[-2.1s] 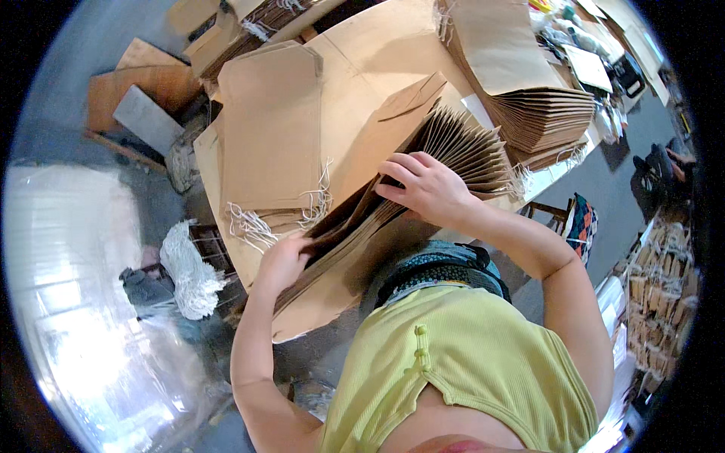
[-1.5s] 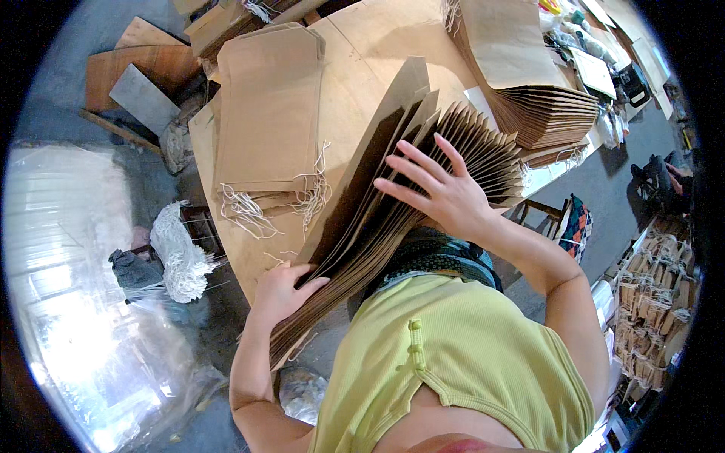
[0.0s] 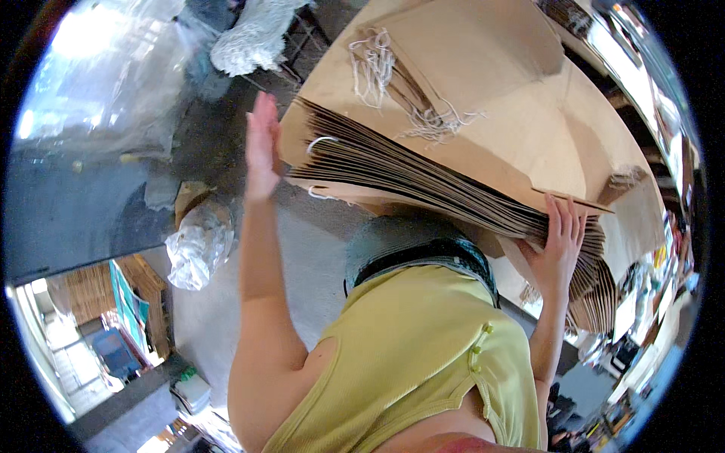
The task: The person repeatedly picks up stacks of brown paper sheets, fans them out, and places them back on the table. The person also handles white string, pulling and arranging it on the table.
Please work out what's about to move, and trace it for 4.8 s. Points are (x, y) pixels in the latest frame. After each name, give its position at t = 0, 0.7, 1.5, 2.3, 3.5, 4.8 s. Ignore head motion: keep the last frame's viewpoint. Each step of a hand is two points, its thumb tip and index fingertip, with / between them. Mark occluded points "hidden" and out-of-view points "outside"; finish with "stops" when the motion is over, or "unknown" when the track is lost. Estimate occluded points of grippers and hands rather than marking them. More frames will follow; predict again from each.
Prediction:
stack of brown paper bags: (447, 187) (444, 187) (487, 213) (504, 229) (512, 227) (503, 217)
left hand: (253, 113)/(273, 91) (309, 137)/(325, 110) (403, 194)/(427, 162) (476, 233)/(514, 180) (473, 230)/(516, 180) (484, 236)/(512, 186)
right hand: (521, 238)/(548, 196) (452, 207)/(456, 157) (527, 255)/(537, 250) (561, 263)/(553, 242) (551, 262)/(554, 255) (568, 208)/(551, 187)

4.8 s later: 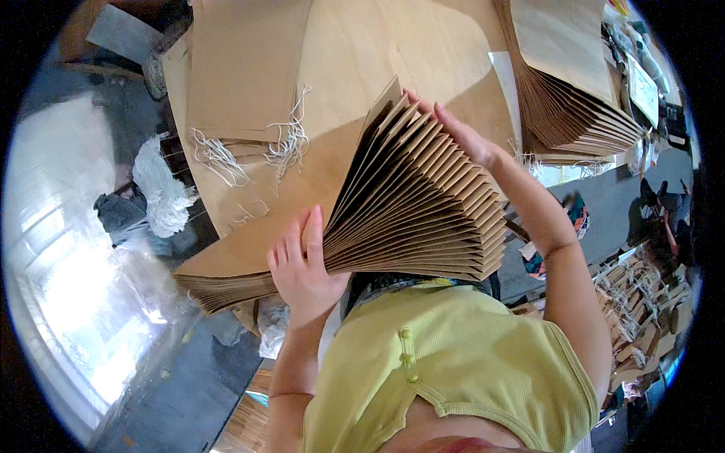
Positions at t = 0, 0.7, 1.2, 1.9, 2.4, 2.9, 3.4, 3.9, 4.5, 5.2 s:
stack of brown paper bags: (351, 221) (351, 229) (367, 216) (355, 216) (360, 234) (359, 234) (359, 233) stops
left hand: (351, 252)/(314, 208) (356, 258)/(304, 208) (353, 248)/(314, 202) (362, 246)/(326, 216) (335, 241)/(323, 222) (338, 241)/(325, 217) (349, 237)/(323, 231) (346, 239)/(327, 219) (351, 236)/(324, 225) (355, 236)/(325, 216)
right hand: (434, 101)/(405, 92) (445, 118)/(423, 111) (490, 164)/(467, 142) (450, 230)/(478, 185) (460, 271)/(476, 274) (459, 271)/(463, 272) (452, 260)/(457, 255) (442, 252)/(450, 238) (426, 244)/(438, 221) (418, 240)/(432, 216)

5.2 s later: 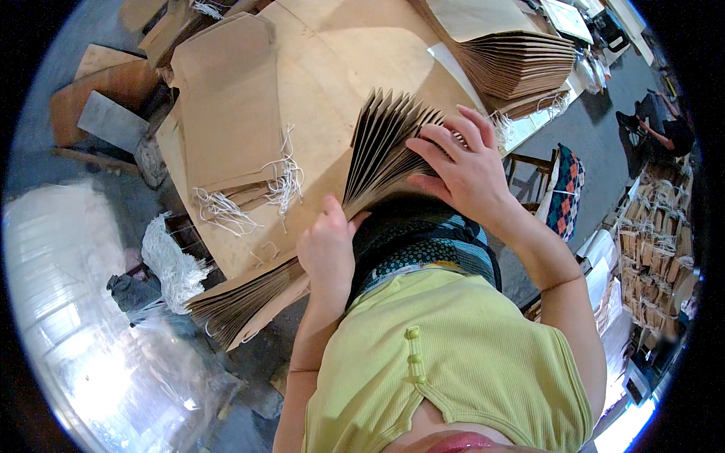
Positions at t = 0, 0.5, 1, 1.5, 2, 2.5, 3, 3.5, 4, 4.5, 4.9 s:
stack of brown paper bags: (360, 193) (358, 196) (341, 207) (309, 237) (305, 184) (333, 165) (353, 137) (324, 178) (343, 184) (377, 79) (377, 79)
left hand: (362, 214)/(329, 201) (359, 218)/(331, 202) (362, 212)/(339, 209) (271, 284)/(258, 270) (319, 287)/(313, 269) (329, 172)/(322, 147) (389, 102)/(385, 85) (332, 113)/(317, 102) (307, 256)/(308, 261) (455, 165)/(465, 173) (371, 210)/(378, 209)
right hand: (416, 177)/(416, 144) (411, 180)/(404, 142) (383, 190)/(377, 174) (365, 175)/(349, 157) (412, 188)/(406, 179) (406, 137)/(392, 113) (418, 141)/(405, 116) (424, 129)/(415, 103) (454, 105)/(457, 127) (358, 89)/(351, 85) (299, 135)/(310, 139)

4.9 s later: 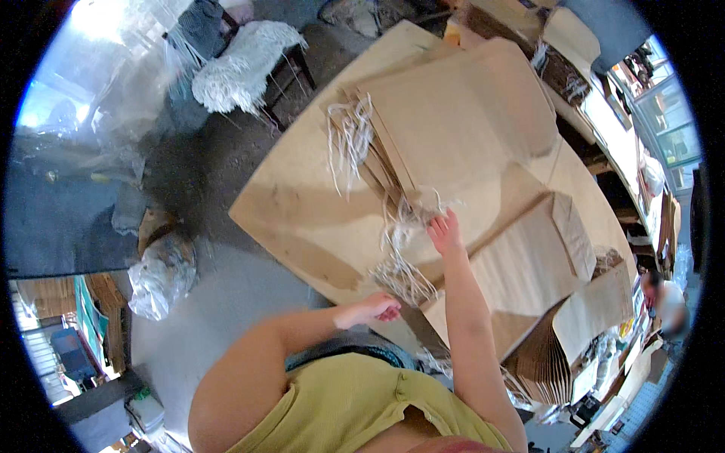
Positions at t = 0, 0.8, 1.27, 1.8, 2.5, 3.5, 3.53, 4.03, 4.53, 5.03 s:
stack of brown paper bags: (453, 125) (452, 124) (408, 147) (411, 186) (366, 159) (303, 222) (300, 222) (294, 211) (285, 215) (285, 203)
left hand: (398, 304)/(400, 309) (330, 228)/(335, 237) (319, 147)/(336, 164) (361, 124)/(361, 140) (313, 156)/(312, 126) (222, 182)/(227, 170) (221, 181)/(227, 171) (216, 184)/(226, 145) (153, 131)/(175, 98) (178, 128)/(202, 118)
right hand: (451, 209)/(442, 213) (453, 206)/(442, 206) (398, 300)/(393, 300) (465, 255)/(460, 256) (362, 217)/(360, 214) (347, 276)/(357, 262) (350, 278)/(359, 267) (325, 276)/(348, 248) (339, 281)/(368, 245) (259, 243)/(270, 188)

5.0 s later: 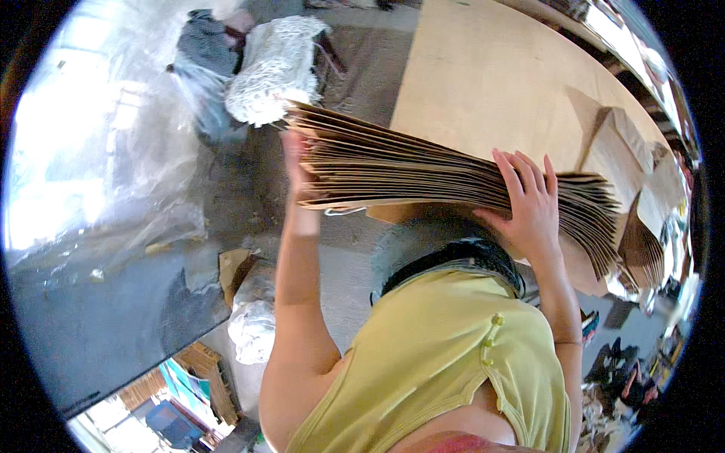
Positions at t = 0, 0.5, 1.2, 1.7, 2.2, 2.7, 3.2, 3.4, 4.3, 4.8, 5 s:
stack of brown paper bags: (436, 176) (446, 176) (468, 186) (500, 197) (535, 216) (542, 215) (559, 213) (551, 210) (561, 211) (539, 210) (542, 210)
left hand: (279, 136)/(296, 120) (282, 117)/(307, 104) (439, 187)/(425, 101) (434, 175)/(426, 157) (497, 218)/(519, 162) (536, 240)/(573, 180) (544, 239)/(576, 178) (548, 240)/(573, 177) (548, 241)/(575, 180) (547, 234)/(574, 177) (553, 240)/(577, 176)
right hand: (484, 210)/(501, 150) (476, 208)/(487, 148) (479, 206)/(486, 154) (553, 225)/(572, 212) (608, 281)/(621, 257) (581, 246)/(576, 225) (601, 202)/(590, 182) (598, 190)/(583, 169) (602, 185)/(591, 170) (580, 163)/(557, 165) (580, 168)/(560, 155)

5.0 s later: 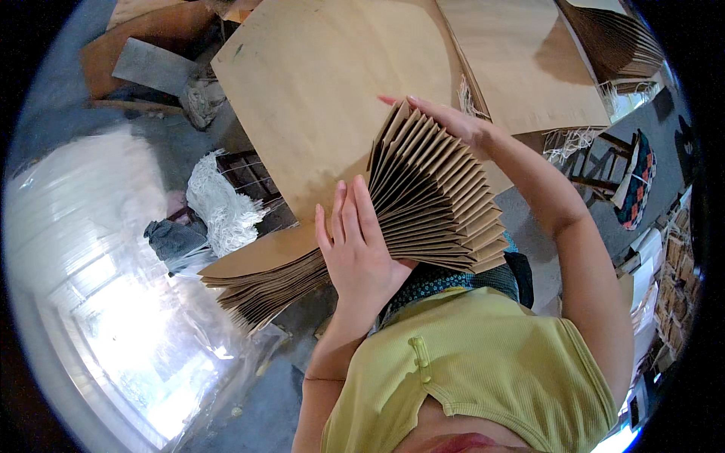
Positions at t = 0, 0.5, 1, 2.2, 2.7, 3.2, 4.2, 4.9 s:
stack of brown paper bags: (383, 221) (382, 223) (393, 215) (398, 214) (397, 217) (395, 216) (361, 228) (358, 232)
left hand: (420, 236)/(358, 178) (432, 244)/(361, 173) (437, 246)/(368, 167) (445, 249)/(384, 168) (441, 247)/(379, 166) (440, 249)/(384, 169) (352, 247)/(323, 225) (357, 241)/(327, 225)
right hand: (417, 94)/(395, 99) (463, 107)/(435, 91) (473, 102)/(450, 82) (501, 211)/(503, 207) (503, 226)/(506, 216) (515, 202)/(492, 163) (457, 255)/(498, 187) (465, 273)/(463, 269)

